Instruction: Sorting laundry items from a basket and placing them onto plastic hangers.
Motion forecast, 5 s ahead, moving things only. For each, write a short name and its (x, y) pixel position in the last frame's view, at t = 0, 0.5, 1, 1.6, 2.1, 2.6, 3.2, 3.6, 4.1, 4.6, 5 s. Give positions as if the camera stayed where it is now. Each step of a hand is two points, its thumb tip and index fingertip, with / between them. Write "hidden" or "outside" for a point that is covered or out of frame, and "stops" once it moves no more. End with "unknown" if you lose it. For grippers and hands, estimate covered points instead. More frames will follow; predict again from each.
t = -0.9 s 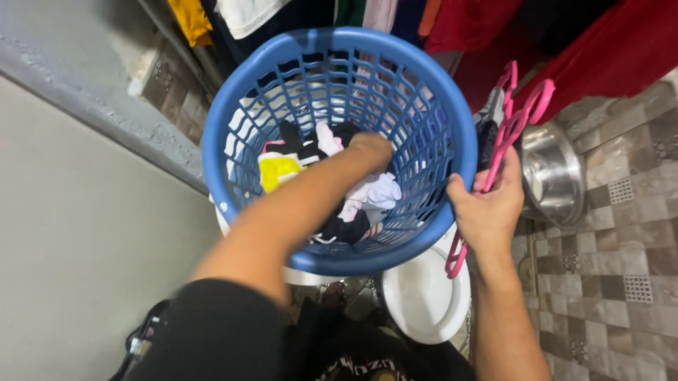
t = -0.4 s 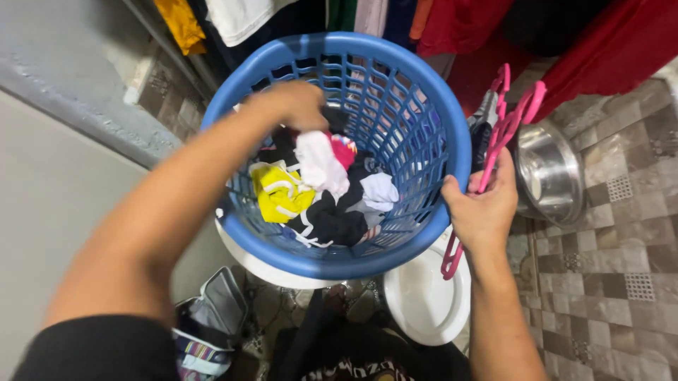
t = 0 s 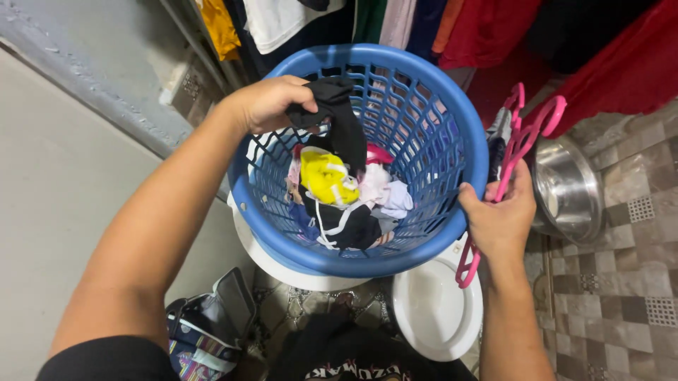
blue plastic laundry basket: (358, 161) (360, 153) (360, 155) (346, 161) (344, 160) (345, 163) (343, 167) (350, 153) stops
pink hanger with gray and black garments: (510, 167) (512, 168) (513, 171) (495, 169) (490, 175) (492, 180) (506, 184) (548, 205) (672, 299) outside outside
lilac underwear: hidden hidden hidden (359, 169) (359, 169) (379, 165) (409, 159) (466, 136) (638, 261) (650, 331) (607, 336)
plain black garment: (337, 119) (323, 165) stops
pale pink garment: (374, 185) (374, 185) (335, 174) (272, 180) (373, 177) stops
magenta red garment: (378, 155) (378, 155) (369, 127) (294, 119) (326, 129) (343, 134) stops
left hand: (313, 105)/(324, 105) (378, 179)/(382, 169) (344, 168)/(366, 163) (284, 161)/(304, 140) (305, 154)/(317, 158) (368, 173)/(370, 160) (397, 150)/(396, 134) (526, 130)/(515, 97) outside outside (571, 325)/(575, 298)
right hand: (463, 186)/(510, 153) (464, 185)/(504, 152) (468, 189)/(511, 158) (456, 189)/(496, 155) (453, 192)/(490, 160) (457, 194)/(496, 162) (472, 188)/(513, 162) (517, 211)/(567, 188) (660, 295)/outside outside outside

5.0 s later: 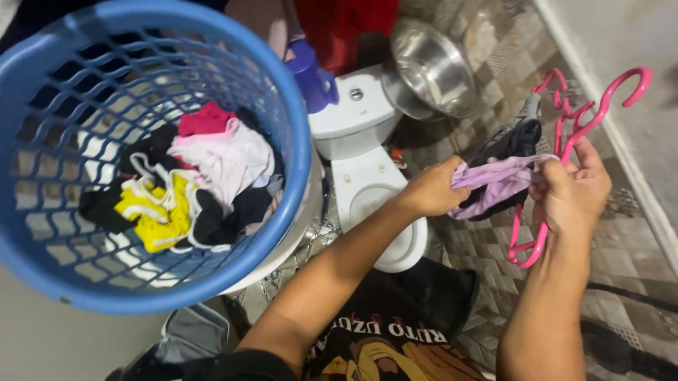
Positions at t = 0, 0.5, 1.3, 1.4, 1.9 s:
pink hanger with gray and black garments: (558, 157) (512, 152) (504, 122) (486, 118) (472, 118)
lilac underwear: (496, 182) (463, 193) (465, 161) (458, 160) (452, 166)
left hand: (466, 191)/(462, 165) (427, 197)/(429, 183) (453, 163)/(468, 157) (450, 157)/(463, 148) (448, 167)/(450, 160)
right hand: (547, 159)/(572, 135) (507, 159)/(516, 130) (491, 166)/(520, 110) (490, 176)/(513, 120) (476, 178)/(473, 167)

